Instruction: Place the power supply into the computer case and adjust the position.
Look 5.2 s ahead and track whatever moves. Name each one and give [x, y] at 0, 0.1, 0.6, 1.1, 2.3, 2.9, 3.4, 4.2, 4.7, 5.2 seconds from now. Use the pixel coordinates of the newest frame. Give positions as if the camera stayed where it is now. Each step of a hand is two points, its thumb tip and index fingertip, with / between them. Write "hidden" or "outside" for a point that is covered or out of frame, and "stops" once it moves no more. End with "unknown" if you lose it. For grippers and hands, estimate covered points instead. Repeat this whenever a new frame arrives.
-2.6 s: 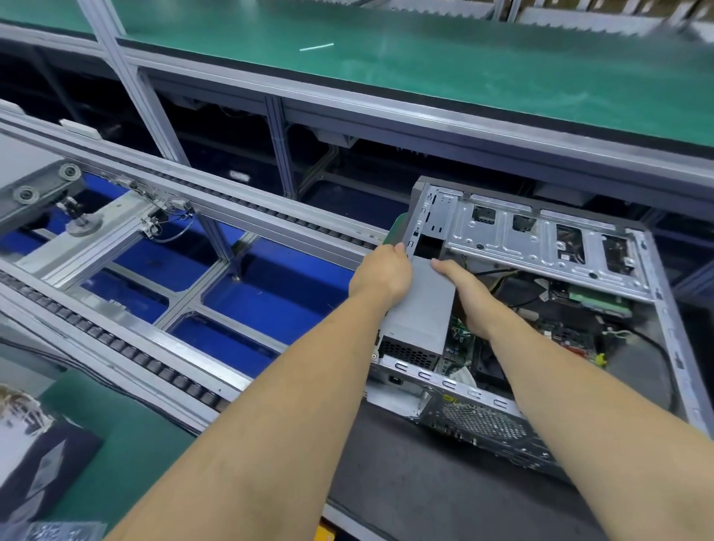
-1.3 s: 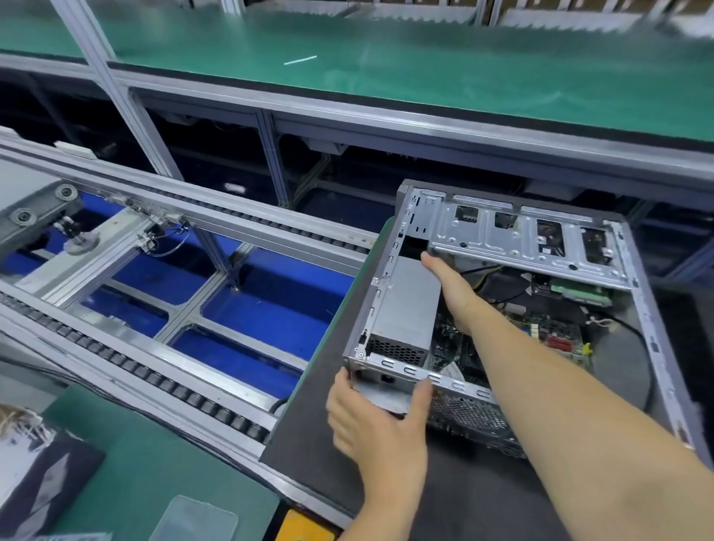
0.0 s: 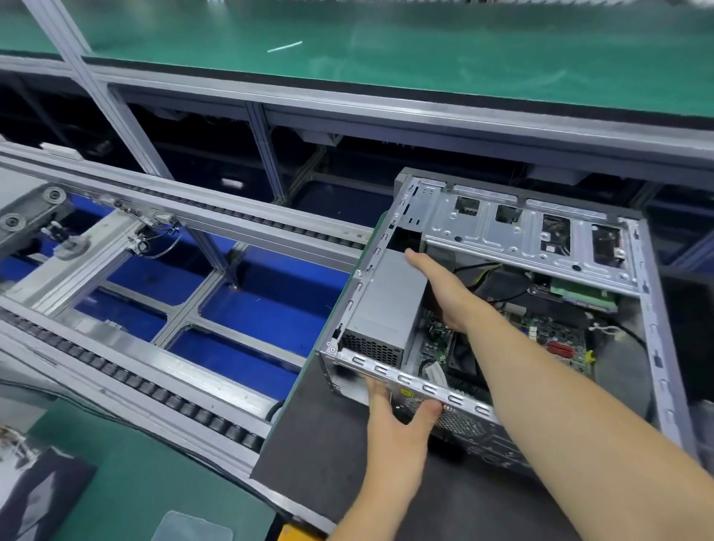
grey metal power supply: [387, 306] [387, 307] [389, 310] [389, 310] [398, 318] stops
left hand: [434, 402]/[395, 372] [433, 403]/[393, 377] [449, 408]/[419, 396] [452, 411]/[368, 358] [470, 436]/[413, 392] [326, 375]/[330, 351] [369, 384]/[365, 366] [370, 382]/[364, 364] [375, 389]/[362, 360] [389, 282]/[376, 278]
right hand: [402, 249]/[396, 256] [402, 248]/[391, 259] [407, 246]/[401, 253] [404, 253]/[397, 262] [416, 249]/[416, 262] [399, 288]/[423, 277] [409, 275]/[417, 282] [420, 267]/[425, 283] [417, 282]/[413, 284] [416, 288]/[422, 278]

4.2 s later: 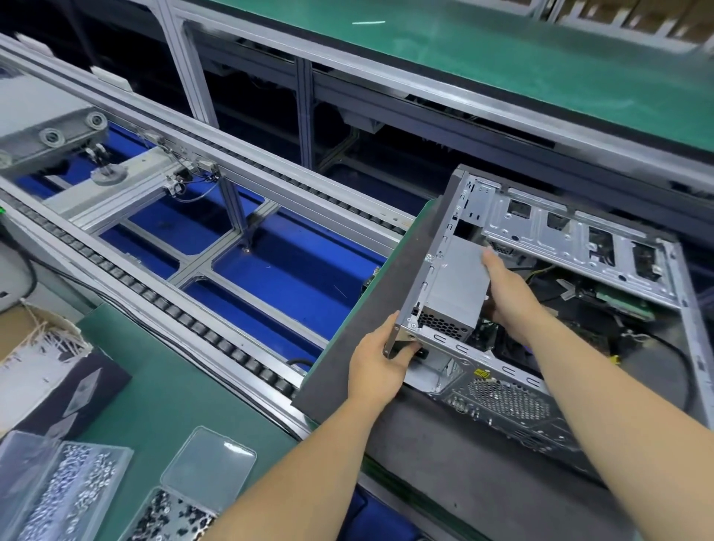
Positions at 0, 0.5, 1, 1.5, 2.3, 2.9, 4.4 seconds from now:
grey metal power supply: [456, 288] [456, 286] [459, 286] [451, 285] [469, 285] [475, 283] [463, 287]
left hand: [414, 341]/[409, 325] [422, 346]/[407, 322] [461, 250]/[442, 247] [453, 235]/[446, 231] [465, 234]/[447, 246] [474, 264]/[468, 250] [501, 290]/[472, 250]
right hand: [486, 245]/[474, 266] [479, 259]/[468, 262] [476, 264]/[478, 258] [444, 333]/[450, 239] [473, 331]/[465, 248] [467, 333]/[491, 256] [476, 356]/[462, 349]

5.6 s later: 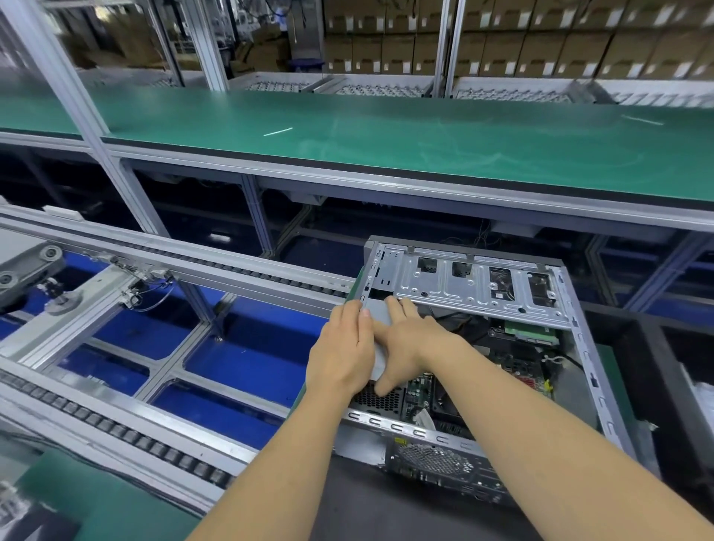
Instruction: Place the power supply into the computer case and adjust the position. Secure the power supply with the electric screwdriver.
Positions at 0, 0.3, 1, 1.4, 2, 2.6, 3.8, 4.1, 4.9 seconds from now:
grey metal power supply: [376, 355] [395, 356] [428, 341] [461, 344] [534, 374] [506, 383] hidden hidden [490, 473]
black corded electric screwdriver: hidden hidden hidden hidden hidden hidden outside outside [315, 428]
left hand: [363, 312]/[364, 311] [364, 311]/[365, 308] [453, 350]/[401, 256] [440, 298]/[397, 293] [487, 339]/[466, 363] [464, 373]/[450, 367] outside outside [335, 409]/[348, 403]
right hand: [380, 394]/[359, 313] [408, 404]/[379, 307] [394, 321]/[390, 260] [537, 276]/[555, 284] [566, 372]/[557, 358] [541, 403]/[548, 403] outside outside [334, 378]/[329, 393]

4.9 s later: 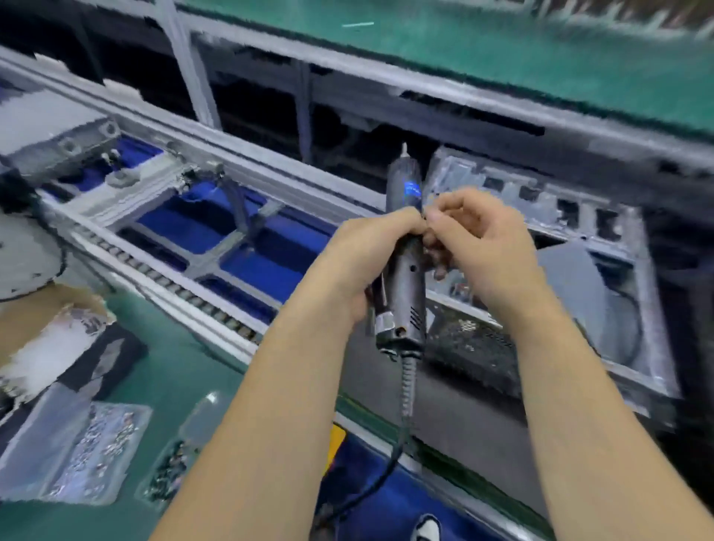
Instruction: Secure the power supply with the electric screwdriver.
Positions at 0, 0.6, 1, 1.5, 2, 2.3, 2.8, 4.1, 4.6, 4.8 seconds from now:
grey metal power supply: [569, 296] [590, 306] [586, 296] [517, 270] [510, 270] stops
black corded electric screwdriver: [403, 257] outside outside outside outside outside outside outside outside outside
left hand: [431, 235]/[436, 240] [601, 280]/[542, 253] [575, 275]/[548, 261] [496, 246]/[482, 249] [489, 248]/[481, 255] [487, 250]/[482, 257] [487, 251]/[480, 257] [491, 246]/[478, 255] stops
right hand: [424, 220]/[423, 226] outside outside outside outside outside outside outside/[704, 201] [691, 186]/[683, 210] outside/[699, 217]

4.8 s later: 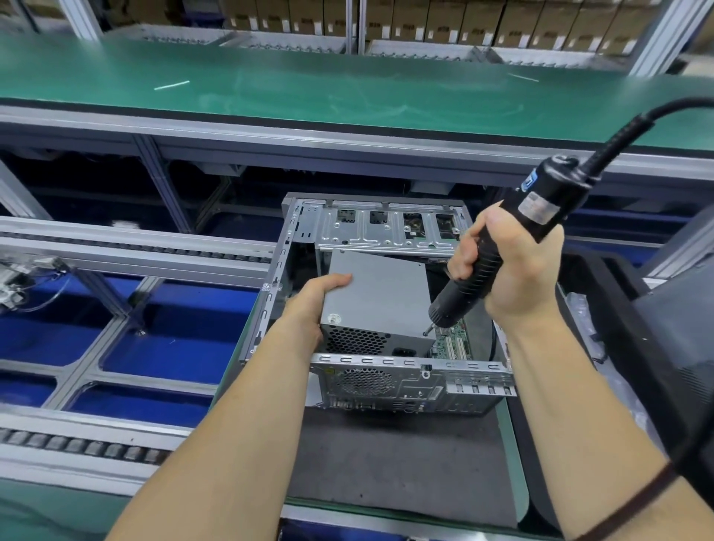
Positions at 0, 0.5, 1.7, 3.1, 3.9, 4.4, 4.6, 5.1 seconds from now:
grey metal power supply: [377, 302] [373, 299] [317, 289] hidden hidden [296, 306] [296, 306] [307, 313]
black corded electric screwdriver: [508, 241] [619, 193] [445, 248] outside outside outside stops
left hand: [356, 282]/[349, 290] [355, 279]/[344, 282] [350, 296]/[306, 256] outside outside [28, 379]/[44, 359] [250, 272]/[258, 264] [266, 270]/[280, 287]
right hand: [479, 211]/[477, 235] [634, 125]/[595, 144] [425, 210]/[422, 232] outside outside [63, 392]/[78, 404] [294, 248]/[304, 239] [301, 281]/[326, 286]

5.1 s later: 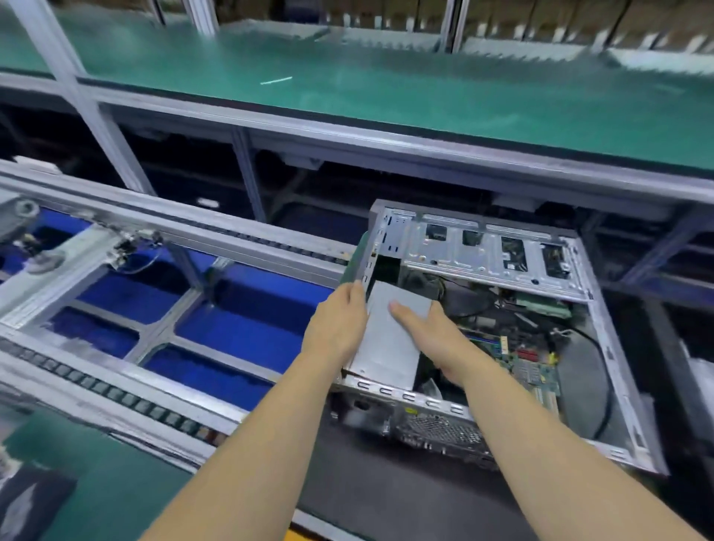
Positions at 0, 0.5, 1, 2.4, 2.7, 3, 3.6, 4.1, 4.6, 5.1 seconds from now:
left hand: [354, 283]/[362, 302] [400, 318]/[369, 298] [388, 302]/[364, 294] [432, 433]/[348, 387] [440, 428]/[349, 380] [441, 427]/[382, 377] [443, 438]/[372, 377] [441, 434]/[353, 384] [440, 433]/[357, 383] [440, 432]/[365, 373]
right hand: [387, 300]/[407, 305] [388, 281]/[414, 288] [397, 271]/[410, 280] [387, 281]/[382, 290] [388, 278]/[381, 293] [389, 278]/[384, 295] [385, 281]/[379, 294] [385, 280]/[376, 293] [386, 279]/[381, 289] [382, 288]/[380, 296]

